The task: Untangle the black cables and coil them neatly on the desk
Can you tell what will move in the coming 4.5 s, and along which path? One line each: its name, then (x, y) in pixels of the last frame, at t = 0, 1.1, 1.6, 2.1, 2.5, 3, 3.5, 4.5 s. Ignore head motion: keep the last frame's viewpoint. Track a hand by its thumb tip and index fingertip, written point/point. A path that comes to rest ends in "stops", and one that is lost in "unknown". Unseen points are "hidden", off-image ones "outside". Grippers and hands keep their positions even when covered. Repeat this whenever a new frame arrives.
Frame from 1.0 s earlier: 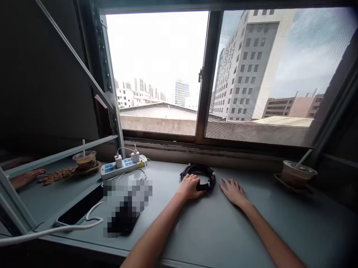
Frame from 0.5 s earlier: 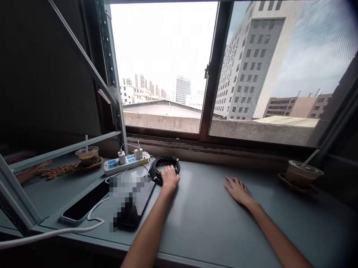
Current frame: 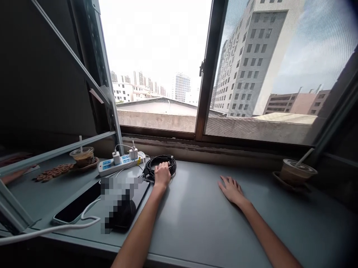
shorter black cable: (161, 165) (204, 168) (200, 168) (202, 161) (209, 157) (224, 155) (219, 144) (206, 135)
left hand: (167, 168)/(170, 168) (199, 176)/(199, 172) unknown
right hand: (220, 183)/(222, 177) (204, 181)/(200, 174) (228, 166)/(223, 171) (237, 161)/(231, 165) (229, 124)/(220, 133) (291, 114)/(271, 113) (286, 117)/(276, 138) (218, 119)/(214, 121)

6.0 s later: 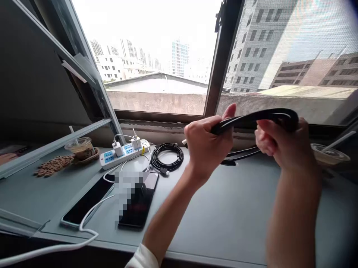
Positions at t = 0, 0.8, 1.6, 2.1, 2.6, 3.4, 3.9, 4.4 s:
shorter black cable: (252, 132) (276, 121) (240, 128) (232, 131) (236, 137) (214, 178) (207, 174) (210, 176)
left hand: (233, 110)/(215, 143) (245, 127)/(255, 148) (225, 110)/(220, 102) (222, 102)/(212, 122) (210, 100)/(195, 127) (205, 168)/(202, 172) (197, 170)/(193, 160) (223, 196)/(218, 185)
right hand: (256, 121)/(263, 141) (330, 116)/(332, 165) (266, 115)/(279, 91) (255, 109)/(244, 130) (248, 127)/(250, 100) (219, 161)/(219, 159) (218, 165)/(217, 161) (222, 166)/(219, 162)

